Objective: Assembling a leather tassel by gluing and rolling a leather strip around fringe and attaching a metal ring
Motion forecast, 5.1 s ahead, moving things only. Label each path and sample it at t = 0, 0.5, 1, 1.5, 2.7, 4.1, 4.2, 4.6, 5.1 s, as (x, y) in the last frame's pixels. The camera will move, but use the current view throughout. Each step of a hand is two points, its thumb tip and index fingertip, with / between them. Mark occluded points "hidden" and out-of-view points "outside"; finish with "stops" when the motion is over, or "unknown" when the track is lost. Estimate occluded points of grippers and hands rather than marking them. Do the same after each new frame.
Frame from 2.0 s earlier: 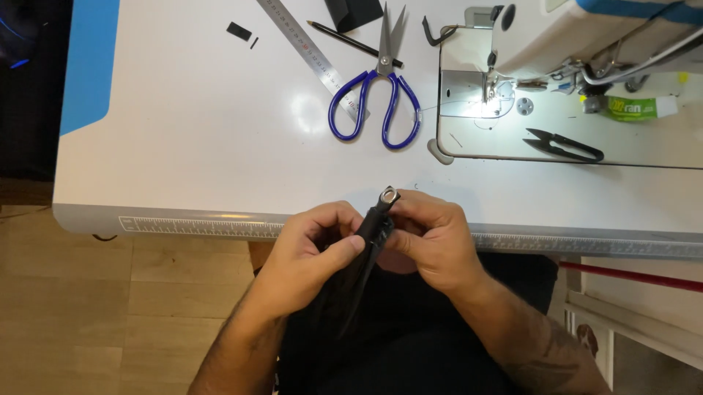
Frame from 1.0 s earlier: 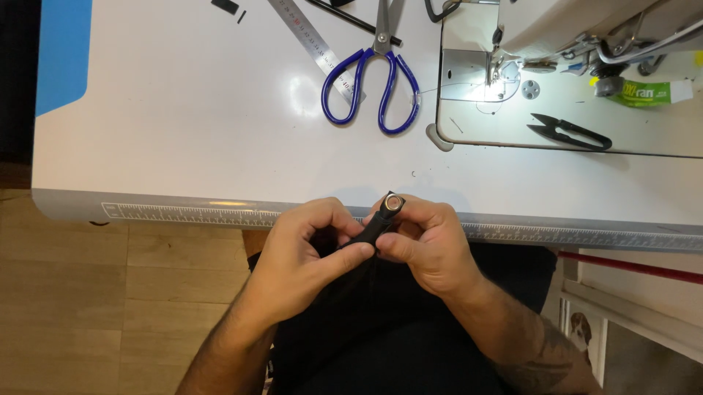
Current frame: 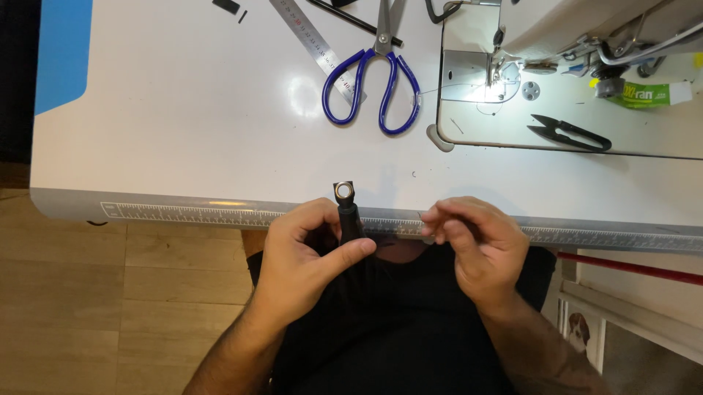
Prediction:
black leather tassel with metal ring: (350, 230) (379, 231) (387, 230) (395, 236) (390, 230) (390, 229) (388, 230) (369, 229) (348, 179)
left hand: (374, 242)/(337, 247) (396, 244)/(365, 250) (401, 243)/(374, 250) (392, 247)/(401, 239) (386, 233)/(391, 231) (389, 236)/(395, 236) (388, 236)/(391, 238) (361, 235)/(366, 229) (323, 186)/(320, 177)
right hand: (449, 215)/(436, 205) (407, 245)/(411, 223) (402, 233)/(403, 226) (413, 232)/(410, 229) (465, 217)/(461, 196) (424, 225)/(413, 211) (442, 220)/(432, 203) (592, 228)/(592, 187) (449, 341)/(457, 272)

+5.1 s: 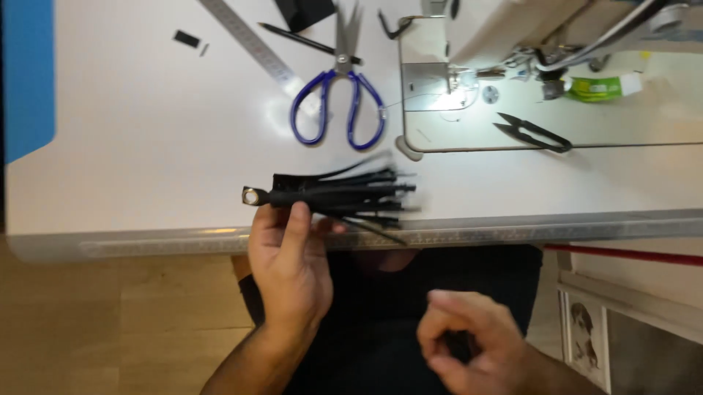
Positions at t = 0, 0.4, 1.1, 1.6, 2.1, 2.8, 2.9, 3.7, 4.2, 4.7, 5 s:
black leather tassel with metal ring: (324, 197) (339, 216) (300, 248) (285, 228) (270, 233) (279, 223) (268, 229) (268, 232) (298, 245) (363, 278) (381, 298)
left hand: (300, 207)/(297, 198) (298, 229)/(294, 206) (266, 269)/(291, 246) (256, 249)/(261, 221) (243, 252)/(255, 222) (249, 242)/(252, 215) (234, 244)/(248, 218) (230, 242)/(256, 220) (268, 256)/(292, 237) (348, 287)/(379, 255) (357, 319)/(408, 293)
right hand: (434, 353)/(435, 283) (351, 348)/(333, 291) (341, 365)/(323, 277) (338, 372)/(318, 286) (337, 378)/(322, 285) (329, 349)/(308, 273) (331, 365)/(309, 282) (329, 344)/(307, 276) (352, 378)/(331, 344) (387, 247)/(389, 244) (405, 295)/(390, 281)

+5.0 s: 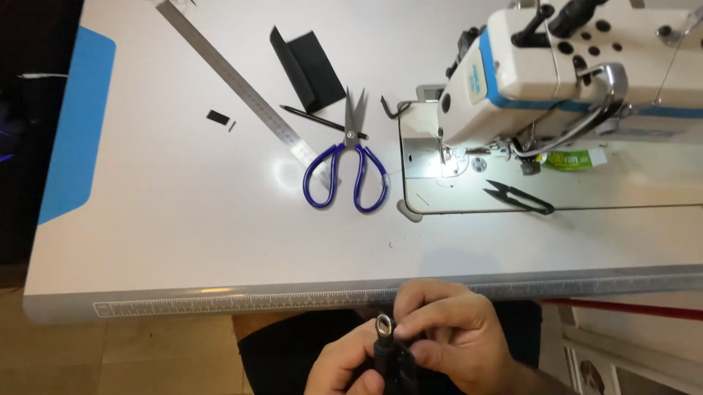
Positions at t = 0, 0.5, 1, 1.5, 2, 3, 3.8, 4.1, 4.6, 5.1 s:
black leather tassel with metal ring: (389, 355) (393, 351) (398, 345) (400, 342) (397, 331) (395, 331) (392, 319) stops
left hand: (370, 377)/(413, 350) (383, 371)/(414, 344) (386, 358)/(407, 350) (393, 343)/(412, 350) (391, 336)/(392, 346) (389, 340)/(389, 345) (380, 319)/(379, 318) (337, 317)/(351, 315) (388, 325)/(380, 348) (382, 321)/(383, 343)
right hand: (411, 352)/(396, 339) (414, 364)/(396, 340) (407, 341)/(404, 337) (404, 341)/(387, 323) (406, 342)/(383, 315) (404, 332)/(386, 324) (400, 321)/(385, 315) (403, 317)/(383, 313) (402, 313)/(381, 310) (424, 296)/(386, 294)

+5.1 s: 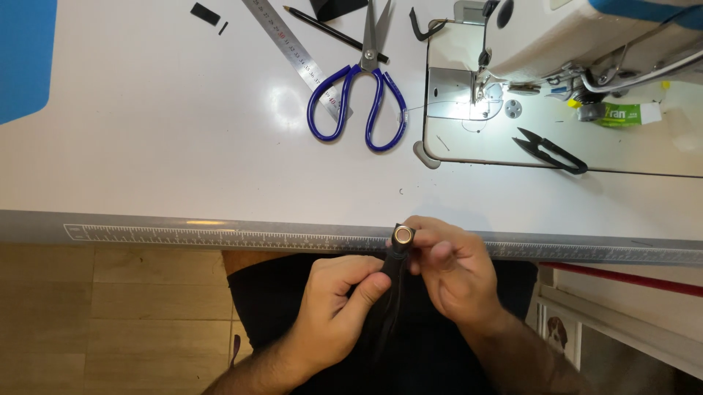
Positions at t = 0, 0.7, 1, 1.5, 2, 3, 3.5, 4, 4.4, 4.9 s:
black leather tassel with metal ring: (394, 272) (379, 259) (381, 261) (392, 272) (395, 280) (394, 278) (404, 257) (415, 262) (396, 259) (398, 254)
left hand: (386, 274)/(383, 296) (374, 262)/(364, 289) (378, 266)/(381, 276) (386, 275)/(373, 300) (380, 274)/(379, 311) (371, 328)/(373, 279) (397, 366)/(396, 281) (337, 308)/(342, 286) (387, 270)/(378, 266) (387, 256)/(383, 264)
right hand: (439, 252)/(391, 245) (397, 262)/(397, 250) (390, 266)/(397, 255) (416, 237)/(417, 245) (408, 278)/(395, 242) (407, 273)/(401, 245) (406, 265)/(406, 239) (437, 249)/(440, 218) (403, 267)/(401, 239) (398, 266)/(404, 240)

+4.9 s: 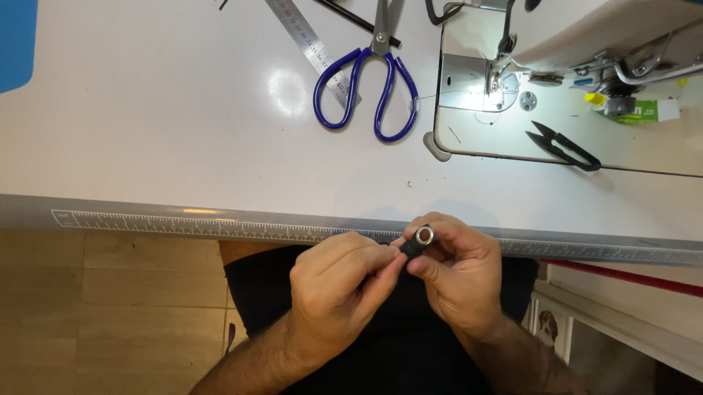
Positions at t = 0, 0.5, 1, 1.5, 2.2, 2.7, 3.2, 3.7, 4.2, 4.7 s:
left hand: (402, 253)/(396, 261) (397, 253)/(391, 268) (398, 251)/(394, 258) (352, 275)/(377, 254) (422, 268)/(408, 241) (388, 240)/(400, 233) (414, 250)/(401, 245) (410, 254)/(406, 241) (396, 248)/(401, 242) (405, 263)/(409, 242)
right hand: (409, 262)/(415, 235) (408, 256)/(416, 229) (411, 257)/(417, 234) (446, 247)/(446, 214) (429, 252)/(435, 225) (435, 250)/(434, 218) (428, 249)/(425, 204) (426, 247)/(403, 216) (415, 252)/(394, 224) (414, 271)/(392, 234)

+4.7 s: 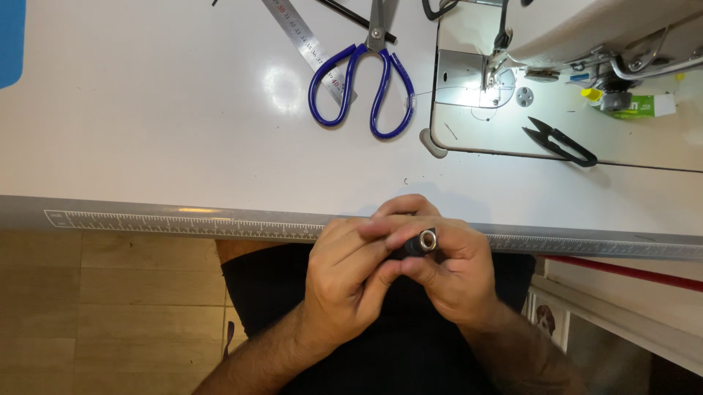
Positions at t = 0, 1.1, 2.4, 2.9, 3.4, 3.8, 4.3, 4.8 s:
black leather tassel with metal ring: (413, 247) (420, 262) (322, 225) (313, 248) (321, 241) (349, 230) (379, 230) (384, 232)
narrow bent black leather strip: (432, 15) (432, 15) (432, 15) (419, 38) (432, 68) (392, 210) (375, 206) (373, 213)
left hand: (400, 262)/(404, 241) (405, 276)/(404, 254) (327, 219)/(319, 191) (306, 226)/(325, 207) (308, 215)/(338, 190) (347, 231)/(352, 202) (380, 237)/(370, 224) (387, 238)/(372, 219)
right hand: (408, 270)/(386, 234) (412, 275)/(398, 259) (393, 132)/(392, 112) (428, 53)/(440, 66) (447, 83)/(424, 66) (402, 226)/(398, 198) (400, 224)/(388, 208) (395, 248)/(384, 219)

